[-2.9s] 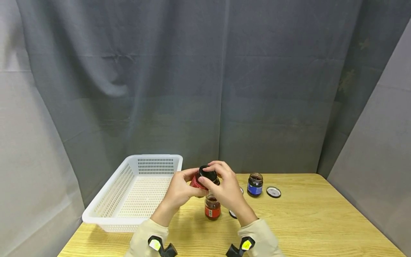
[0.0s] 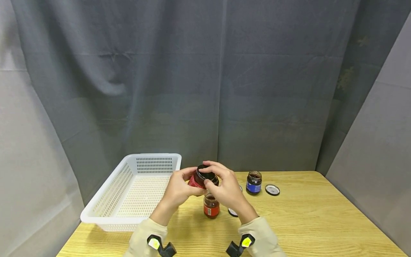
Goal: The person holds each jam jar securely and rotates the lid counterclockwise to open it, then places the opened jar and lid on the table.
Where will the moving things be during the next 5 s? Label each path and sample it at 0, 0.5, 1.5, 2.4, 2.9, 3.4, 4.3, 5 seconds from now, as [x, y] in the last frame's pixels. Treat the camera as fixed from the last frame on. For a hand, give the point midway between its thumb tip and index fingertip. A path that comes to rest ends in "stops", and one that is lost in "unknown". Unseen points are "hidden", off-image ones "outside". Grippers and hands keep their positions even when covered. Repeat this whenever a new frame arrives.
black jar lid with white inside: [206, 172] [207, 172] [209, 175] [208, 176] [209, 175] [209, 170] [213, 168] [217, 167]
right hand: [208, 174] [207, 171] [207, 172] [208, 173] [209, 172] [212, 166] [219, 162] [224, 163]

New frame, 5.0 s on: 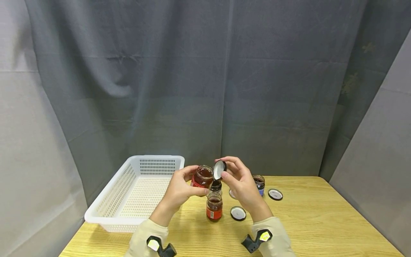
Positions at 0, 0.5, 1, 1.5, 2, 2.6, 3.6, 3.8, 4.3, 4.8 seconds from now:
jam jar with red label: [202, 178] [201, 179] [204, 181] [206, 183] [223, 189] [248, 194] [263, 206] [264, 208] stops
black jar lid with white inside: [220, 170] [219, 171] [223, 175] [226, 180] [245, 182] [271, 186] [286, 205] [285, 207] [284, 211] [285, 213]
left hand: [212, 178] [211, 179] [213, 181] [215, 184] [232, 189] [256, 193] [271, 203] [271, 206] stops
right hand: [227, 166] [229, 171] [233, 177] [236, 183] [254, 186] [275, 189] [288, 204] [286, 205] [285, 207] [286, 209]

